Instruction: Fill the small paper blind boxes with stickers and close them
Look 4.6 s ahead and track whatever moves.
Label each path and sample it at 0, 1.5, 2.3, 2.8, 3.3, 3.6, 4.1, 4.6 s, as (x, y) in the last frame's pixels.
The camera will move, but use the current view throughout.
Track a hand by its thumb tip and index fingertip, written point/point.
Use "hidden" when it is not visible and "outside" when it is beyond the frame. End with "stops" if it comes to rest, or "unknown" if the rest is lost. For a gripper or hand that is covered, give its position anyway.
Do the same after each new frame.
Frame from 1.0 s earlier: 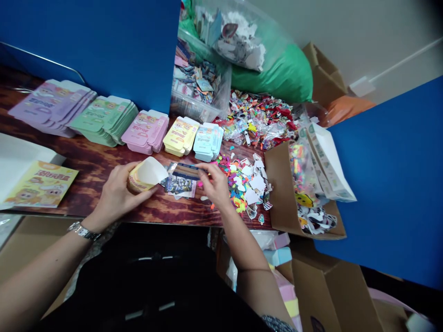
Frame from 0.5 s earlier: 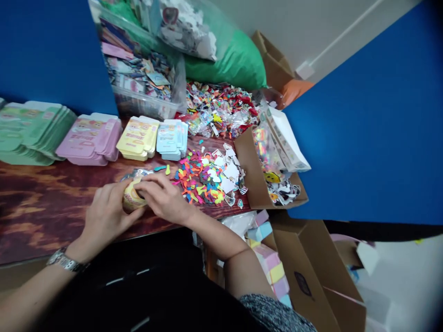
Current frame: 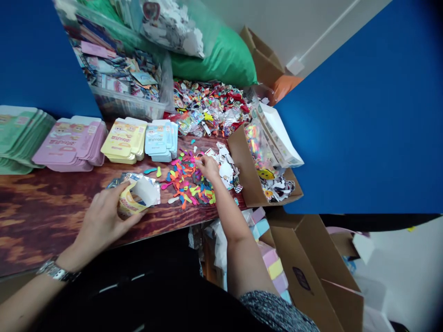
yellow paper blind box: (134, 199) (154, 191) (157, 192) (156, 193) (153, 190) (146, 173) (142, 178) (141, 179)
blue-green trinket packet: hidden (185, 124) (191, 127) (193, 129) (194, 129) (169, 159) (151, 169) (158, 162)
small orange balloon: (199, 161) (166, 193) (169, 194) (170, 195) (166, 193) (159, 175) hidden hidden
left hand: (143, 208)/(130, 183) (158, 198)/(148, 176) (160, 201)/(152, 176) (160, 202)/(152, 177) (158, 198)/(148, 174) (150, 183)/(138, 160) (148, 185)/(137, 162) (149, 186)/(137, 161)
right hand: (197, 162)/(199, 162) (190, 136)/(186, 124) (191, 134)/(193, 134) (200, 130)/(198, 129) (199, 129)/(198, 128) (175, 154)/(171, 155) (151, 169)/(148, 167) (171, 157)/(156, 155)

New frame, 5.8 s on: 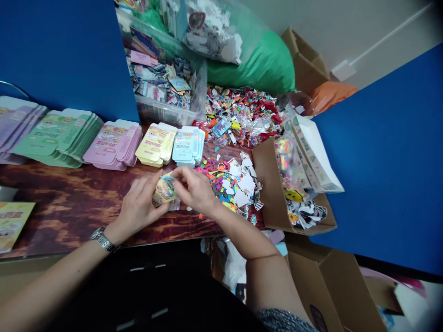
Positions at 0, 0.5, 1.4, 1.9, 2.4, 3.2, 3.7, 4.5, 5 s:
yellow paper blind box: (163, 191) (164, 190) (161, 187) (164, 188) (165, 189) (169, 190) (170, 190) (172, 196) (168, 184)
small clear trinket packet: hidden hidden hidden hidden hidden hidden (238, 136) (224, 144) (217, 143)
left hand: (168, 197)/(163, 171) (168, 196)/(163, 170) (167, 196)/(158, 168) (167, 196)/(161, 169) (168, 197)/(164, 171) (171, 199)/(167, 173) (171, 200)/(168, 174) (174, 202)/(171, 177) (173, 192)/(165, 171)
right hand: (174, 179)/(170, 175) (173, 187)/(166, 178) (219, 145)/(215, 144) (226, 146)/(224, 137) (232, 143)/(233, 133) (243, 141)/(244, 130) (238, 130)/(237, 135) (224, 147)/(226, 148) (220, 139)/(220, 142)

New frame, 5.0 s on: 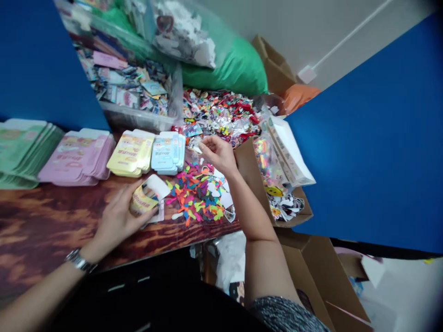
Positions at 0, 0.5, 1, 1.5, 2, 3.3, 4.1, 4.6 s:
yellow paper blind box: (146, 196) (138, 201) (138, 202) (143, 202) (139, 207) (138, 207) outside outside
yellow paper blind box: hidden hidden hidden hidden hidden hidden (129, 155) (118, 201)
small clear trinket packet: (195, 149) (140, 195) hidden hidden hidden hidden hidden hidden
left hand: (153, 205)/(142, 182) (146, 214)/(124, 185) (145, 220)/(112, 190) (144, 223)/(120, 196) (142, 223)/(129, 205) (138, 225)/(107, 194) (34, 240)/outside (140, 205)/(93, 177)
right hand: (198, 145)/(199, 148) (142, 203)/(140, 195) (141, 216)/(135, 199) (145, 223)/(143, 209) (146, 216)/(137, 204) (132, 229)/(117, 207) (131, 156)/(126, 132) (119, 193)/(112, 187)

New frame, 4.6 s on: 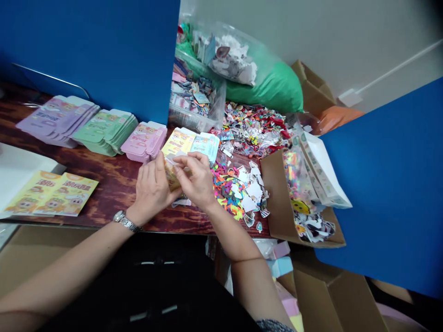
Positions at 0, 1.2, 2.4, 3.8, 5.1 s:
yellow paper blind box: (172, 172) (168, 185) (146, 177) (175, 191) (180, 196)
left hand: (183, 182)/(161, 151) (173, 191)/(163, 159) (156, 187)/(144, 163) (178, 199)/(174, 175) (184, 205)/(181, 179)
right hand: (176, 166)/(171, 161) (177, 180)/(169, 176) (189, 186)/(186, 183) (224, 156)/(228, 154) (225, 180)/(225, 176)

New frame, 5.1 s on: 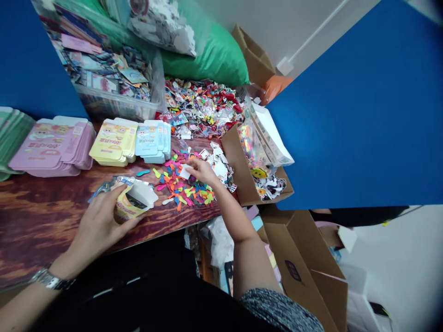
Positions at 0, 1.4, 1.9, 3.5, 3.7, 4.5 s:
yellow paper blind box: (132, 203) (140, 194) (139, 192) (131, 195) (127, 193) (116, 196)
small gold trinket packet: hidden hidden hidden (186, 132) (178, 139) (118, 190)
left hand: (141, 211)/(128, 184) (141, 205)/(136, 180) (141, 203)/(133, 178) (142, 205)/(124, 176) (139, 203)/(121, 174) (137, 204)/(107, 177)
right hand: (188, 168)/(187, 164) (164, 168)/(160, 166) (188, 130)/(187, 132) (189, 141)/(183, 132) unknown

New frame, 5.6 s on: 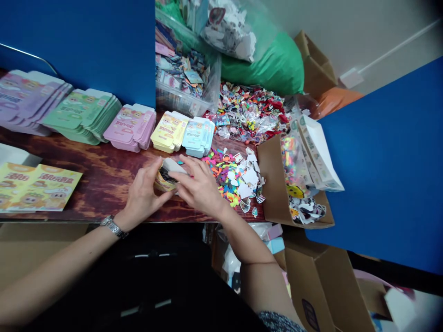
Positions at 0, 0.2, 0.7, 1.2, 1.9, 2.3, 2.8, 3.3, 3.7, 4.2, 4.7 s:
yellow paper blind box: (167, 178) (167, 177) (165, 184) (165, 178) (81, 185) (67, 193) stops
yellow paper blind box: hidden hidden hidden hidden (167, 131) (167, 131) (156, 164) (163, 175) (161, 181) (161, 181) (146, 197)
left hand: (173, 187)/(161, 158) (173, 187)/(163, 162) (172, 193)/(163, 165) (172, 190)/(152, 159) (106, 191)/(78, 156) (111, 186)/(83, 152) (172, 175)/(139, 140) (167, 184)/(155, 156) (168, 188)/(157, 161) (165, 190)/(152, 157) (156, 204)/(134, 168)
right hand: (177, 181)/(169, 176) (185, 179)/(174, 174) (176, 181)/(167, 175) (173, 183)/(161, 175) (174, 137)/(174, 110) (170, 136)/(167, 111) (160, 157)/(150, 149) (169, 181)/(164, 172) (168, 174)/(164, 172) (166, 188)/(155, 170) (161, 183)/(157, 176)

